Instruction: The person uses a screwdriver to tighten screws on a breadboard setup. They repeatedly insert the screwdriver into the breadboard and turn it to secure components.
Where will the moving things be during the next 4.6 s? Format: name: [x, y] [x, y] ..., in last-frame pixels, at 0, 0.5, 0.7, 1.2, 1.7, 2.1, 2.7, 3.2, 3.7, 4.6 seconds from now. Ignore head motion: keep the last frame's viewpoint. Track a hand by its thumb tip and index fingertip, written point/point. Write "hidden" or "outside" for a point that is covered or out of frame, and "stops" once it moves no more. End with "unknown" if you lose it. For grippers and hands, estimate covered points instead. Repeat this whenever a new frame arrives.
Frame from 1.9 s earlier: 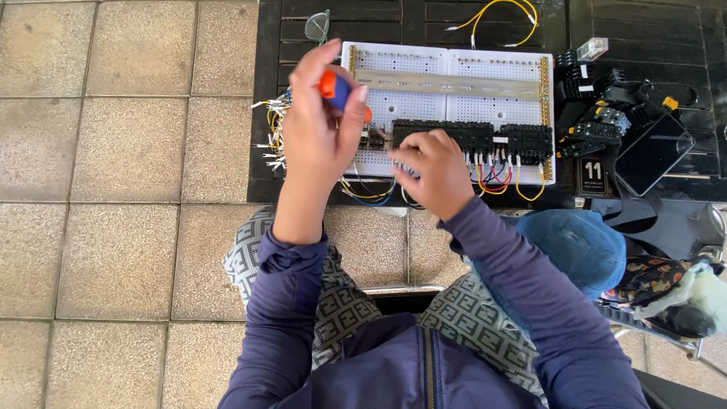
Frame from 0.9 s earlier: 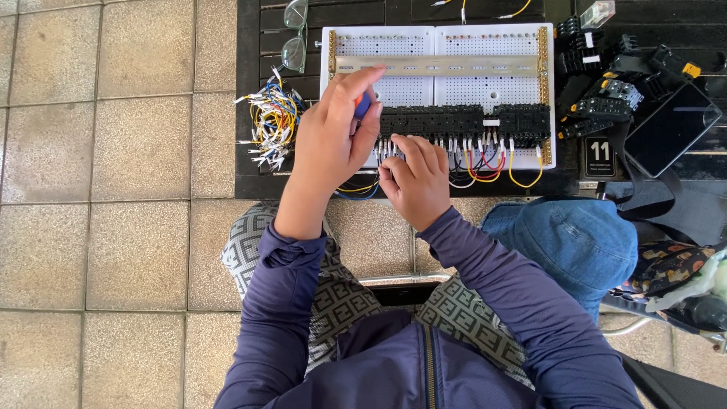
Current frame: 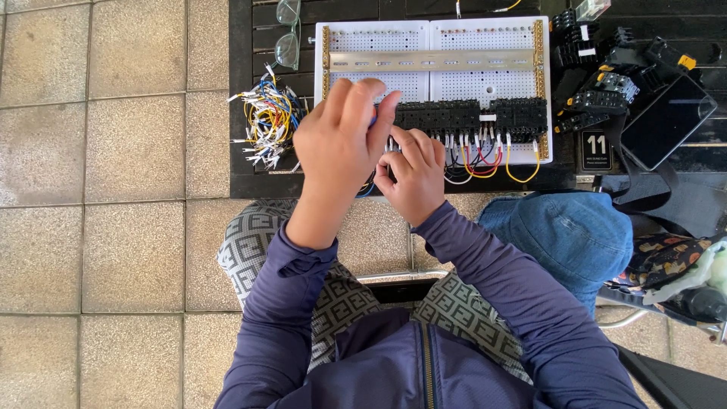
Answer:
orange and blue screwdriver: [371, 117] [370, 101] [349, 112] [346, 106] [352, 112] [358, 117] [367, 125] [145, 171] [189, 124] [363, 114]
blue jumper wire: [366, 192] [366, 192] [366, 192] [366, 192] [368, 191] [349, 173] [319, 144] [291, 117] hidden hidden
left hand: [400, 94]/[378, 95] [391, 95]/[363, 58] [363, 100]/[345, 70] [362, 104]/[352, 78] [386, 104]/[373, 109] [392, 118]/[385, 82] [393, 106]/[371, 101] [67, 169]/[78, 163] [177, 105]/[105, 84] [378, 114]/[380, 87]
right hand: [387, 160]/[391, 169] [388, 168]/[393, 176] [387, 172]/[389, 177] [383, 172]/[374, 168] [380, 168]/[376, 173] [387, 162]/[385, 169] [374, 172]/[386, 183] [281, 123]/[274, 99] [344, 92]/[336, 81] [380, 166]/[392, 171]

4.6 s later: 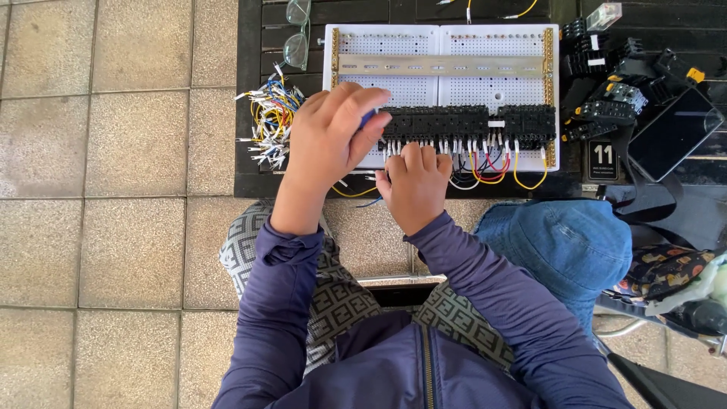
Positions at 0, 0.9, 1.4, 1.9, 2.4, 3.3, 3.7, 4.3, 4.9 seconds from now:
orange and blue screwdriver: [368, 118] [381, 121] [327, 145] [129, 169] [258, 84] [384, 98] [414, 106] [392, 112] [380, 104]
yellow jumper wire: [354, 194] [369, 194] [372, 237] [293, 115] hidden hidden hidden hidden hidden
left hand: [383, 118]/[387, 92] [403, 121]/[398, 84] [324, 150]/[306, 126] [23, 202]/[16, 151] [217, 68]/[206, 22] [382, 95]/[394, 62] [414, 107]/[433, 79] [404, 107]/[408, 85] [399, 101]/[395, 74]
right hand: [383, 170]/[394, 175] [392, 172]/[396, 177] [366, 194]/[373, 198] [295, 112]/[301, 110] [401, 149]/[421, 129] [386, 161]/[401, 157] [388, 158]/[398, 146] [394, 188]/[394, 187] [395, 197]/[386, 182]

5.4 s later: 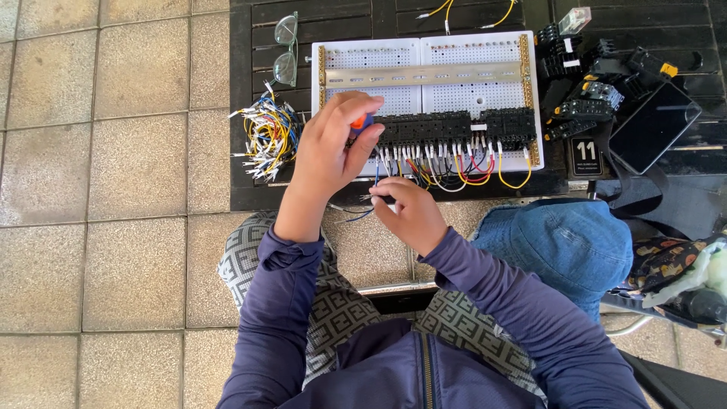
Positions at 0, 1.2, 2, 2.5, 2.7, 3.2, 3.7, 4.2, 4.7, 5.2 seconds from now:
orange and blue screwdriver: [362, 122] hidden [366, 137] [309, 121] [138, 149] [115, 155] [316, 131] [338, 145] [340, 142] [306, 128]
blue jumper wire: [370, 209] [364, 211] [365, 212] [361, 238] [340, 221] [280, 135] hidden hidden hidden hidden
left hand: [377, 123]/[379, 101] [382, 114]/[386, 116] [399, 119]/[378, 104] [310, 107]/[283, 67] [113, 130]/[40, 118] [100, 136]/[20, 118] [306, 92]/[306, 73] [328, 110]/[327, 98] [324, 107]/[322, 97] [278, 95]/[274, 81]
right hand: [376, 198]/[371, 191] [367, 202]/[371, 198] [369, 204]/[372, 201] [360, 237]/[356, 226] [335, 212]/[334, 196] [278, 144]/[279, 117] [537, 108]/[545, 98] [510, 149]/[538, 123] [508, 138]/[532, 119] [479, 134]/[492, 106]

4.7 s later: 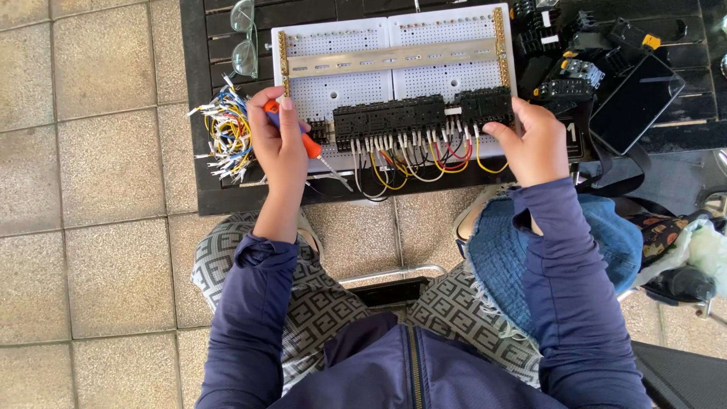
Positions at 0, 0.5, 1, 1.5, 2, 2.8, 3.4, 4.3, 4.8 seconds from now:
orange and blue screwdriver: [304, 141] [260, 131] [276, 138] [291, 97] [241, 108] [245, 130] [240, 117] [270, 138] [243, 145]
small black terminal block: [320, 132] [320, 132] [321, 131] [331, 129] [331, 90] hidden hidden hidden hidden
left hand: [282, 104]/[280, 92] [222, 97]/[217, 81] [297, 119]/[277, 120] [309, 84]/[292, 71] [263, 88]/[239, 79] [264, 115]/[249, 107] [255, 97]/[246, 95] [291, 122]/[276, 114] [261, 128]/[249, 126]
right hand: [485, 124]/[510, 102] [450, 126]/[464, 95] [325, 136]/[309, 118] [327, 139]/[319, 119] [333, 97]/[322, 69] [466, 67]/[474, 49] [305, 140]/[296, 122] [302, 140]/[310, 132] [306, 143]/[298, 122]

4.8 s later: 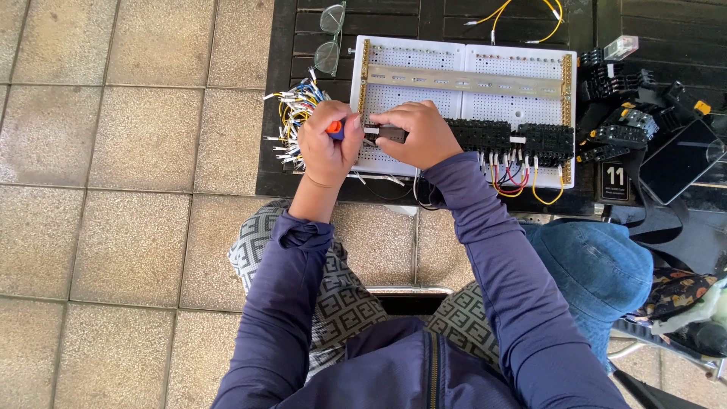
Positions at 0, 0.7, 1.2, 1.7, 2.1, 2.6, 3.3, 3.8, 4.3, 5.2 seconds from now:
orange and blue screwdriver: [336, 130] [328, 143] [324, 119] [334, 111] [342, 104] [298, 89] [327, 98] [358, 108] [357, 129] [364, 136]
black terminal block with white label: [370, 134] [372, 134] [372, 133] [371, 131] [369, 130] [363, 108] [647, 92] hidden hidden hidden
left hand: [357, 117]/[347, 113] [320, 125]/[308, 130] [308, 88]/[298, 93] [401, 141]/[390, 137] [348, 76]/[337, 72] [248, 60]/[242, 62] [289, 65]/[284, 71] [348, 83]/[332, 69] [344, 98]/[337, 89] [355, 102]/[348, 92]
right hand: [377, 141]/[372, 121] [379, 143]/[373, 124] [379, 138]/[374, 121] [386, 140]/[379, 128] [372, 135]/[369, 117] [367, 112]/[370, 97] [632, 99]/[651, 90] [639, 97]/[673, 75] [561, 123]/[579, 111] [558, 124]/[568, 120]

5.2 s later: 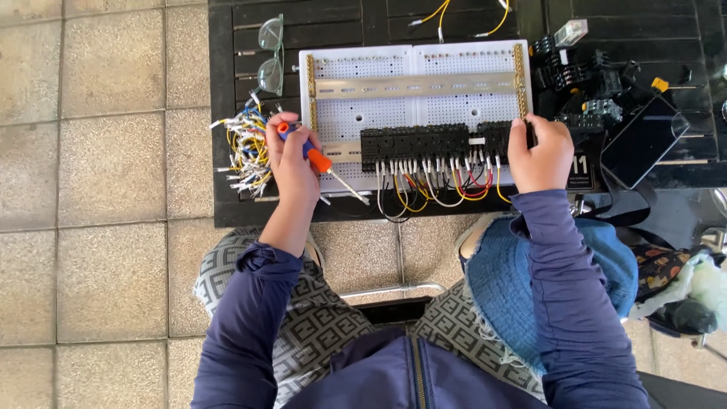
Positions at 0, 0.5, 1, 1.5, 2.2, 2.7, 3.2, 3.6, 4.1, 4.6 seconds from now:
orange and blue screwdriver: [317, 160] [326, 157] [340, 145] [408, 135] [390, 144] [365, 131] [372, 132] [397, 152] [397, 149] [379, 145]
white jumper wire: [392, 217] [392, 217] [384, 208] hidden hidden [383, 229] [406, 191] [411, 192] [419, 192] [427, 193]
left hand: [302, 127]/[293, 117] [310, 135]/[289, 123] [333, 124]/[316, 110] [403, 143]/[439, 98] [417, 135]/[386, 134] [381, 126]/[372, 97] [387, 134]/[387, 105] [404, 148]/[414, 123] [415, 139]/[410, 121] [395, 142]/[394, 98]
right hand: [518, 121]/[527, 115] [413, 171]/[422, 179] [376, 198]/[393, 208] [384, 198]/[396, 200] [382, 187]/[395, 199] [373, 233]/[378, 231] [406, 194]/[405, 195] [385, 187]/[398, 194] [389, 189]/[397, 195] [424, 214]/[421, 223]

